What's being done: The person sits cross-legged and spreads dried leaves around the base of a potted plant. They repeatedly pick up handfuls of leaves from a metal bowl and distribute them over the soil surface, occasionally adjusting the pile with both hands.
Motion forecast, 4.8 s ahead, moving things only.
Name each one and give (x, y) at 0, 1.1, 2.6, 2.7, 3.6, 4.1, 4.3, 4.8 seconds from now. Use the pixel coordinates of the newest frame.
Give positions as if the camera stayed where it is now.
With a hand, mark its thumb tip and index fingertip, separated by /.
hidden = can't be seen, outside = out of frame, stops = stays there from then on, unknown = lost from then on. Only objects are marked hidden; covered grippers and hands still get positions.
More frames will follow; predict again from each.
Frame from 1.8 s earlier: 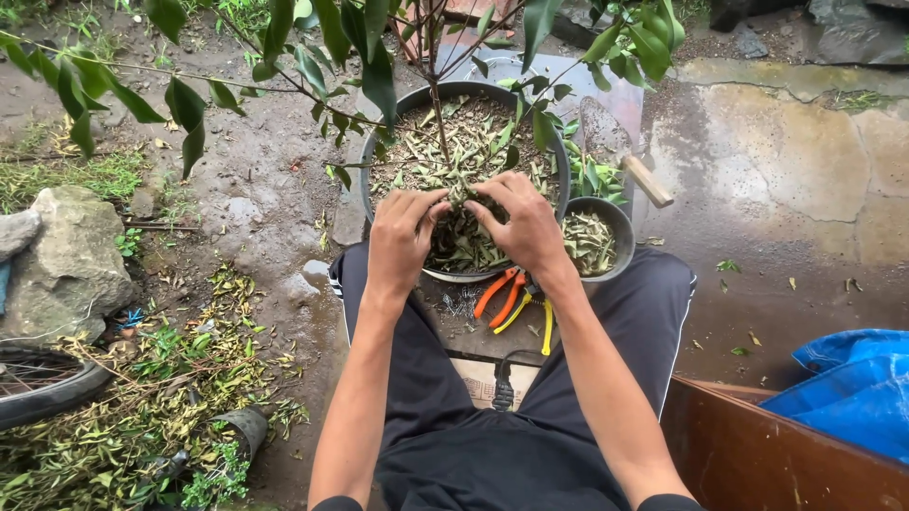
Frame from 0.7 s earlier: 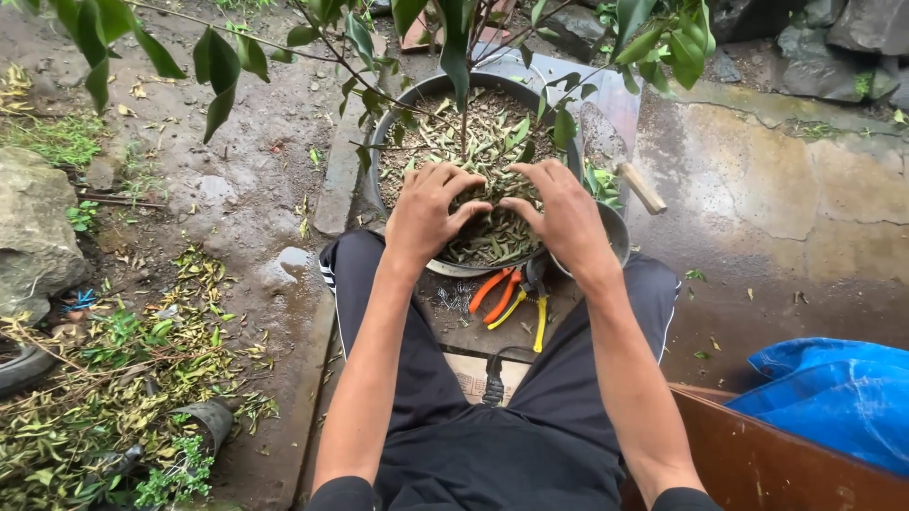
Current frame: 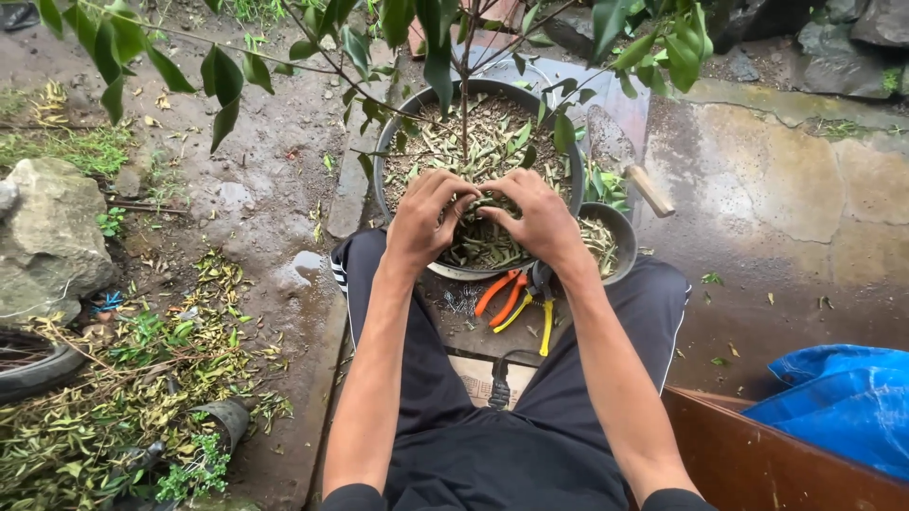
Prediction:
bunch of dried leaves: (477, 210) (479, 205) (497, 208) (496, 208) (479, 213) (468, 209) (475, 210) (468, 197)
left hand: (473, 194)/(474, 192) (472, 193)/(475, 179) (482, 206)/(482, 190) (483, 207)/(482, 190) (447, 184)/(472, 176) (439, 174)/(456, 162) (448, 180)/(463, 169) (447, 176)/(453, 166)
right hand: (482, 212)/(482, 186) (491, 198)/(489, 185) (514, 180)/(507, 172) (514, 180)/(508, 173) (562, 220)/(559, 203) (480, 209)/(479, 186) (497, 239)/(493, 194) (467, 211)/(473, 169)

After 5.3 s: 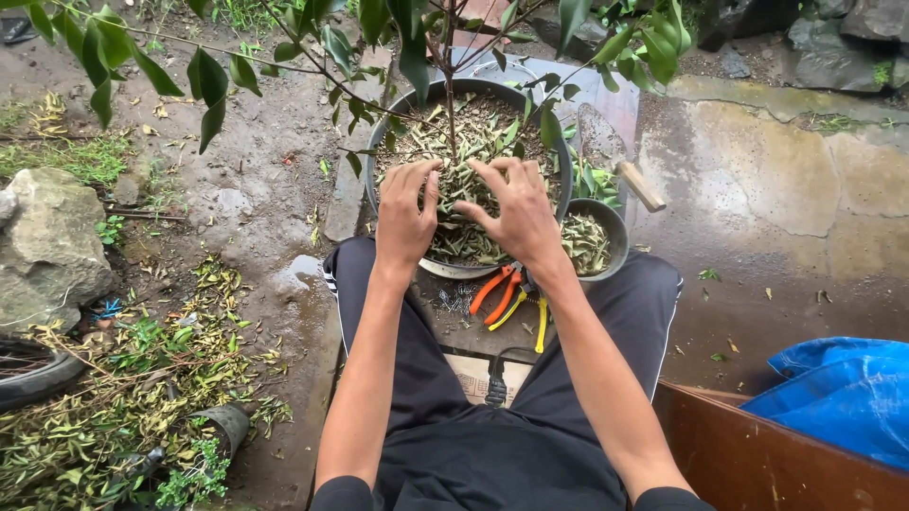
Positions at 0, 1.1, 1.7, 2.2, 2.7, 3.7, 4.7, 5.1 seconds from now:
bunch of dried leaves: (454, 196) (455, 201) (463, 206) (458, 203) (468, 206) (479, 201) (465, 199) (470, 194)
left hand: (435, 177)/(443, 162) (442, 203)/(445, 174) (455, 224)/(460, 196) (431, 206)/(435, 186) (461, 231)/(444, 190) (462, 223)/(462, 182) (461, 203)/(455, 177) (460, 174)/(461, 170)
right hand: (462, 201)/(469, 168) (467, 210)/(460, 176) (468, 200)/(470, 177) (480, 189)/(480, 171) (491, 187)/(480, 174) (495, 205)/(491, 172) (474, 193)/(470, 176) (491, 183)/(478, 167)

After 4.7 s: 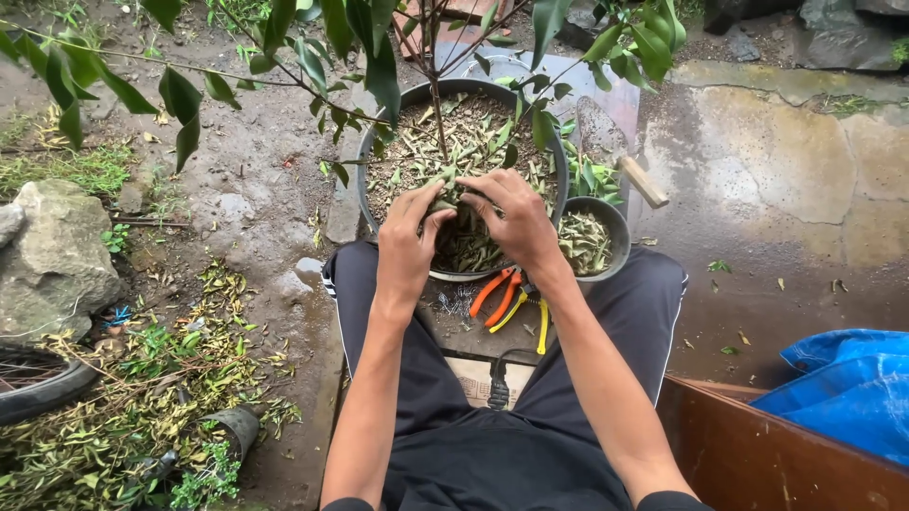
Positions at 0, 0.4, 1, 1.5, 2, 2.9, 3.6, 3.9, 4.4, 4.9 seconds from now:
bunch of dried leaves: (454, 206) (460, 200) (460, 204) (465, 209) (455, 212) (429, 201) (449, 206) (474, 204) (450, 203) (450, 205)
left hand: (450, 210)/(443, 183) (449, 180)/(450, 176) (435, 176)/(436, 174) (453, 188)/(455, 183) (423, 180)/(435, 170) (396, 172)/(413, 167) (432, 180)/(442, 180) (469, 205)/(462, 178) (440, 184)/(438, 180) (440, 222)/(422, 188)
right hand: (464, 199)/(460, 181) (481, 189)/(467, 172) (481, 187)/(477, 182) (590, 217)/(584, 208) (478, 229)/(479, 190) (440, 232)/(435, 206) (473, 224)/(454, 189) (489, 219)/(487, 175) (451, 210)/(456, 181) (479, 189)/(482, 166)

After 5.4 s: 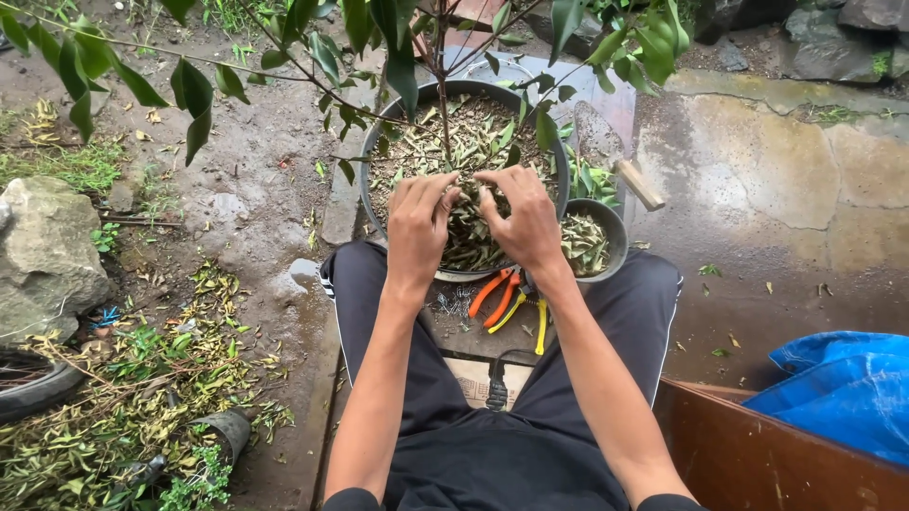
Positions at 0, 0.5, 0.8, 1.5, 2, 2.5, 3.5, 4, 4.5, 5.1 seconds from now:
bunch of dried leaves: (464, 206) (466, 208) (474, 206) (472, 207) (484, 209) (484, 207) (488, 218) (488, 218) (465, 216) (443, 208)
left hand: (456, 193)/(457, 176) (461, 194)/(461, 184) (463, 199)/(466, 181) (458, 192)/(454, 186) (476, 211)/(463, 189) (478, 213)/(464, 190) (476, 207)/(472, 203) (475, 207)/(475, 193) (443, 194)/(457, 179) (415, 185)/(426, 169)
right hand: (484, 194)/(476, 178) (476, 199)/(466, 185) (489, 178)/(480, 163) (489, 181)/(480, 171) (506, 169)/(494, 163) (485, 187)/(484, 176) (592, 234)/(588, 228) (575, 239)/(571, 235) (486, 253)/(474, 209) (452, 239)/(438, 207)

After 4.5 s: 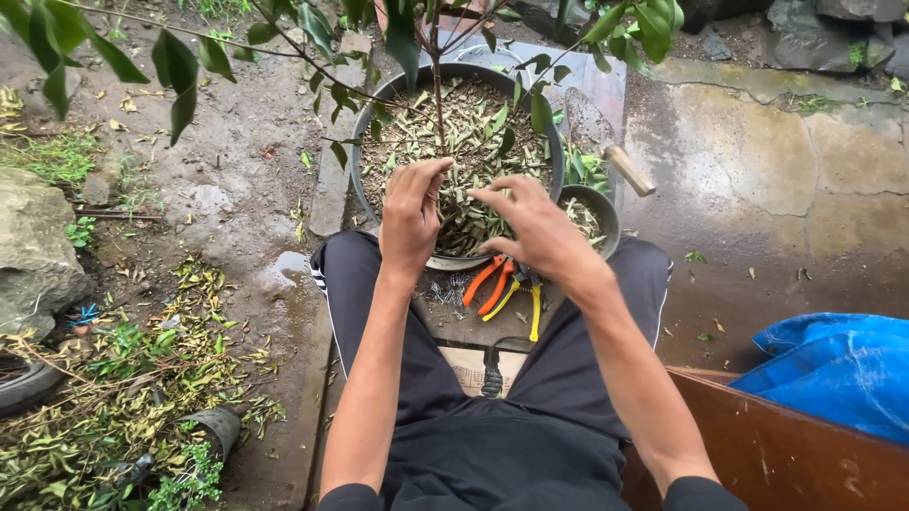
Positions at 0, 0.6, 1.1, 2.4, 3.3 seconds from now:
bunch of dried leaves: (460, 200) (438, 192) (446, 185) (456, 180) (456, 182)
left hand: (438, 178)/(452, 162) (410, 169)/(420, 152) (426, 169)/(434, 153) (421, 168)/(433, 148) (431, 164)/(438, 147)
right hand: (482, 237)/(470, 193) (447, 225)/(433, 192) (454, 205)/(454, 167) (470, 180)/(471, 168) (473, 176)/(459, 170)

